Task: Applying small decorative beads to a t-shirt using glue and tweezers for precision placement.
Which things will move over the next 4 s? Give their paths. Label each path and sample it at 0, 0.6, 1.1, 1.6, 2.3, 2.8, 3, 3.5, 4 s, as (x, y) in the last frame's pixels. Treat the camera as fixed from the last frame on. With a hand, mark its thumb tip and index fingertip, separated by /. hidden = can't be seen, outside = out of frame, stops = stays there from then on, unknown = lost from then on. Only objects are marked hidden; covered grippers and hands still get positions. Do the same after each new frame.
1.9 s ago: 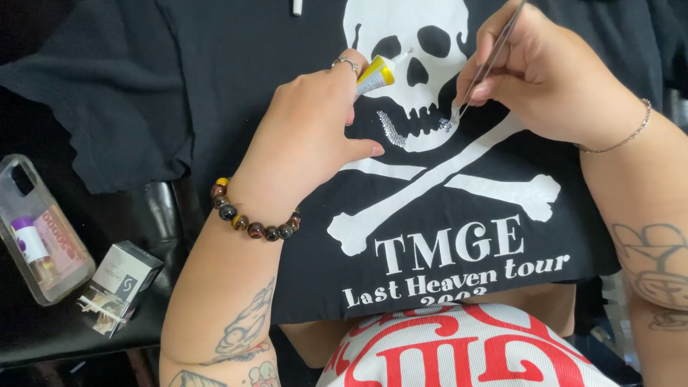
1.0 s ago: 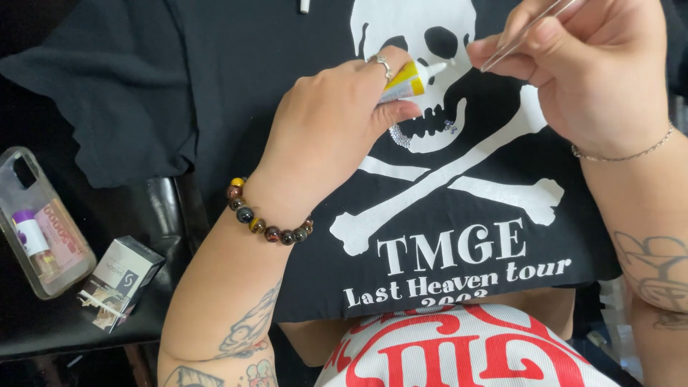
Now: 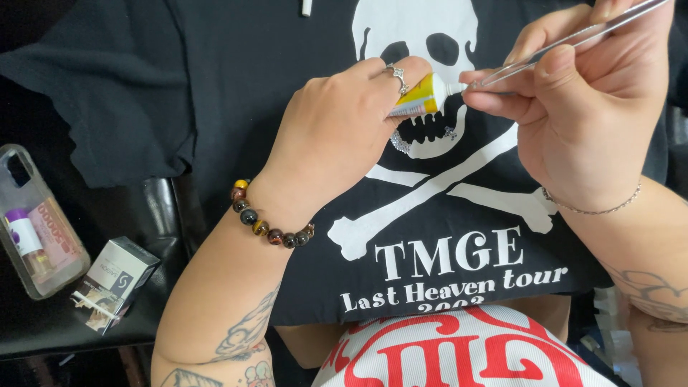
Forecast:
yellow and white glue tube: (421, 97) (421, 98) (421, 99) (421, 99) (421, 99) (421, 98) (421, 99) (418, 107) (360, 64)
metal tweezers: (564, 43) (568, 46) (567, 46) (566, 47) (566, 47) (565, 47) (564, 47) (562, 46) (474, 99)
tiny silver bead: (473, 86) (470, 87) (470, 88) (470, 88) (470, 87) (470, 88) (471, 87) (475, 83) (419, 147)
left hand: (387, 112)/(413, 80) (388, 112)/(414, 80) (388, 112)/(415, 76) (391, 113)/(418, 70) (398, 112)/(415, 80) (395, 112)/(414, 84) (398, 112)/(417, 78) (396, 117)/(412, 93) (358, 83)/(354, 46)
right hand: (546, 43)/(593, 27) (543, 48)/(594, 36) (542, 44)/(592, 35) (542, 45)/(595, 38) (541, 46)/(588, 33) (539, 46)/(587, 39) (539, 46)/(585, 34) (537, 44)/(575, 27) (453, 116)/(453, 111)

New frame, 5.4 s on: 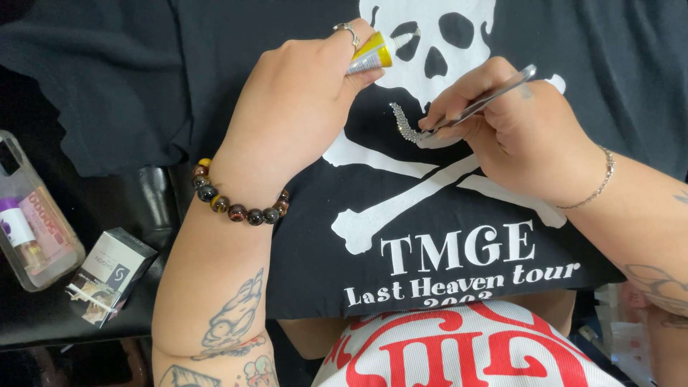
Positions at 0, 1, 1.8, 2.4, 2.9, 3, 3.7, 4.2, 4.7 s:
yellow and white glue tube: (371, 54) (372, 54) (371, 54) (370, 56) (370, 57) (370, 57) (370, 57) (371, 61) (415, 96)
metal tweezers: (479, 102) (472, 109) (473, 109) (473, 106) (473, 105) (473, 105) (477, 104) (556, 25) (535, 29)
left hand: (370, 70)/(359, 54) (371, 71)/(360, 50) (372, 74)/(360, 53) (370, 72)/(359, 54) (372, 73)/(360, 52) (371, 72)/(358, 55) (373, 76)/(363, 44) (375, 79)/(363, 57) (409, 163)/(400, 87)
right hand: (465, 108)/(459, 117) (474, 114)/(455, 116) (478, 114)/(454, 116) (482, 114)/(456, 115) (478, 113)/(457, 115) (479, 114)/(456, 116) (479, 111)/(458, 113) (555, 17)/(517, 30) (539, 13)/outside

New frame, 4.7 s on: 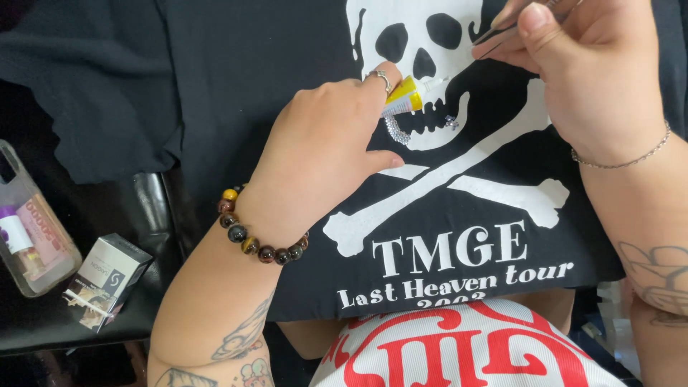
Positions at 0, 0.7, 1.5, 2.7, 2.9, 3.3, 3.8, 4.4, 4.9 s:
metal tweezers: (521, 28) (503, 48) (493, 61) (565, 41) (577, 40) (584, 47) (579, 48) stops
tiny silver bead: hidden hidden (448, 121) (469, 87) stops
left hand: (399, 165)/(388, 88) (397, 166)/(393, 89) (395, 165)/(393, 92) (387, 115)/(406, 84) (389, 116)/(406, 84) (382, 116)/(406, 84) (384, 114)/(407, 87) (386, 113)/(409, 83) (388, 112)/(409, 81)
right hand: (525, 12)/outside (488, 66)/(506, 42) (482, 90)/(486, 68) (545, 44)/(534, 46) (548, 43)/(602, 28) (546, 48)/(607, 33) (542, 47)/(602, 34) (541, 51)/(600, 35) (539, 50)/(597, 40)

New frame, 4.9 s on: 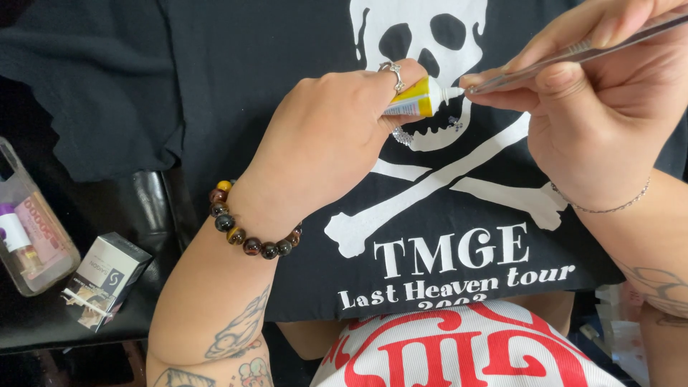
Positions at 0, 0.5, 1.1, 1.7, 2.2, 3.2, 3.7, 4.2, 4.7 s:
yellow and white glue tube: (416, 100) (415, 101) (415, 100) (414, 106) (363, 100) (382, 194) stops
metal tweezers: (581, 53) (581, 53) (580, 53) (577, 52) (486, 89) (463, 113) (459, 131) (468, 107) (464, 115)
tiny silver bead: (472, 89) (471, 90) (470, 90) (470, 88) (418, 145) (409, 148) (410, 149) hidden hidden
left hand: (391, 113)/(412, 82) (389, 112)/(413, 84) (393, 112)/(412, 85) (387, 114)/(413, 86) (362, 120)/(367, 118) (375, 206)/(416, 166) stops
right hand: (543, 53)/(602, 43) (542, 55)/(604, 39) (540, 55)/(601, 43) (541, 54)/(599, 41) (441, 117)/(457, 116) (450, 119)/(440, 132) (464, 125)/(432, 138) (461, 110)/(444, 118) (453, 116)/(441, 123)

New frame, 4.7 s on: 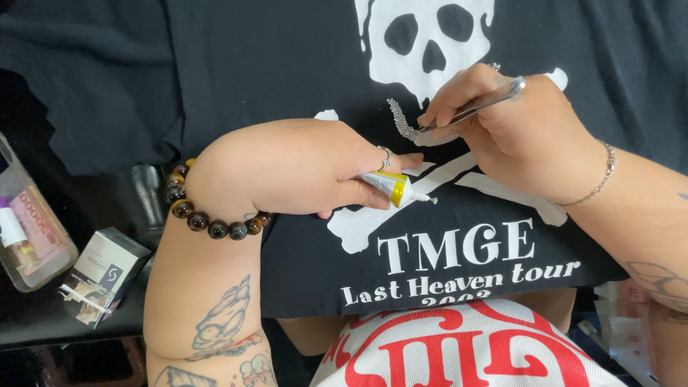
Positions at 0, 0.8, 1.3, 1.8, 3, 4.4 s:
metal tweezers: (473, 109) (476, 97) (477, 96) (476, 98) (529, 42) (508, 57)
right hand: (461, 109)/(449, 117) (480, 103)/(450, 109) (480, 103)/(452, 108) (481, 104)/(450, 110) (495, 63)/(520, 42) (496, 88)/(502, 63)

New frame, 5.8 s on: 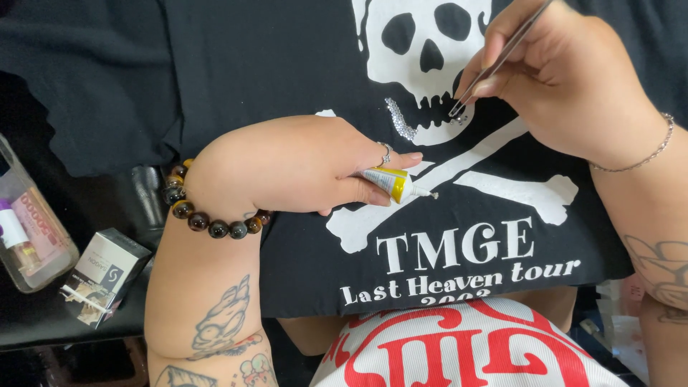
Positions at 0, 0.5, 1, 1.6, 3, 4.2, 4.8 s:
yellow and white glue tube: (391, 183) (424, 117) (419, 103) (416, 99) (410, 84) stops
metal tweezers: (501, 57) (568, 37) (594, 49) (621, 39) (653, 9) stops
tiny silver bead: (451, 116) (487, 91) (478, 100) (479, 92) (477, 73) stops
left hand: (385, 197)/(419, 163) (416, 126)/(420, 103) (401, 113)/(413, 103) (414, 112)/(420, 82) (414, 98)/(414, 91) (413, 101)/(413, 96) (410, 104)/(418, 93)
right hand: (490, 83)/(496, 60) (539, 42)/(580, 33) (573, 45)/(623, 30) (557, 48)/(646, 19) (555, 40)/(630, 15) (553, 42)/(627, 17) (553, 42)/(623, 20)

